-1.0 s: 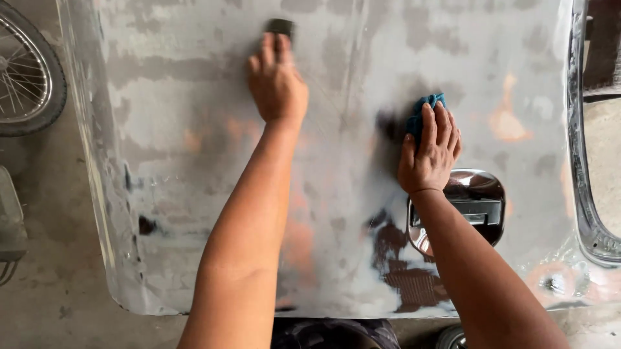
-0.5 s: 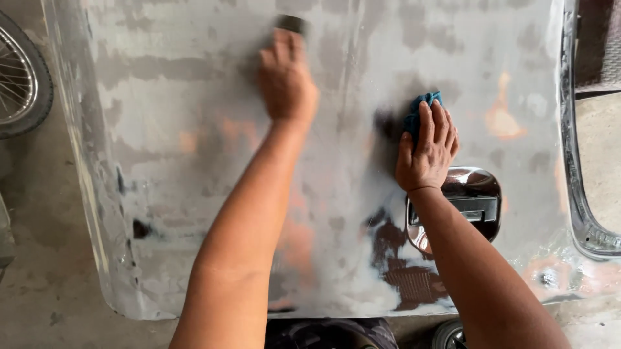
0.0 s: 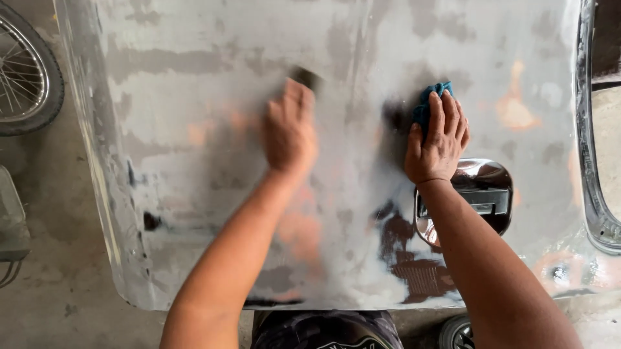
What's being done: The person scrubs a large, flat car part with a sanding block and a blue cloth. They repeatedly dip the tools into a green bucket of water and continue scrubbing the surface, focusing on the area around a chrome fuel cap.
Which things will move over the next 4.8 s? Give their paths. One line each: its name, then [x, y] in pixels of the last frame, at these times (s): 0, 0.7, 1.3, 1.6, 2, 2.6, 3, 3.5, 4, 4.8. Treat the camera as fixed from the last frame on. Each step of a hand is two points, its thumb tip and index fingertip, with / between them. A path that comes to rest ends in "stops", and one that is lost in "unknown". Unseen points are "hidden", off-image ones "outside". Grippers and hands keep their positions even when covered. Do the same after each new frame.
dark sanding block: [304, 82] [352, 152] [254, 100] [369, 213] [331, 174] [361, 237] [262, 181] [235, 240] [285, 251] [202, 254]
blue cloth: [433, 103] [430, 104] [430, 105] [429, 106] [429, 105] [429, 106] [431, 104] [369, 133] [392, 225] [393, 232]
left hand: [305, 123]/[306, 94] [331, 170]/[339, 154] [271, 141]/[276, 119] [343, 215]/[358, 201] [316, 200]/[325, 187] [334, 245]/[348, 232] [274, 214]/[267, 195] [247, 265]/[237, 245] [287, 275]/[282, 258] [229, 271]/[225, 254]
right hand: [414, 129]/[431, 95] [415, 129]/[433, 94] [416, 131]/[433, 96] [414, 129]/[432, 95] [413, 128]/[431, 94] [414, 129]/[431, 94] [415, 126]/[434, 92] [357, 162]/[363, 130] [380, 255]/[376, 230] [377, 252]/[391, 224]

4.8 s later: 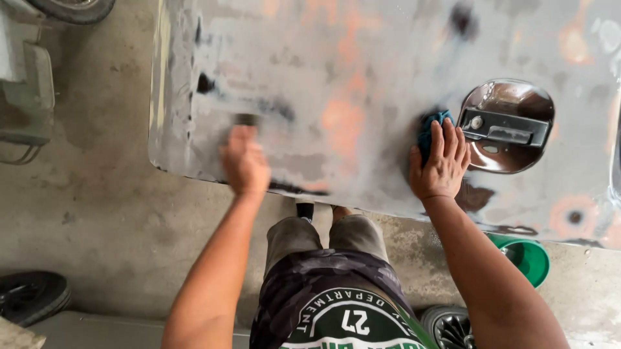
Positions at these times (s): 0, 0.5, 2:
dark sanding block: [245, 124] [233, 134] [310, 129]
blue cloth: [434, 132] [425, 144] [429, 143]
left hand: [265, 150]/[266, 130] [260, 162]/[261, 147] [307, 158]/[319, 141]
right hand: [413, 151]/[433, 125] [400, 161]/[430, 134] [403, 161]/[433, 135]

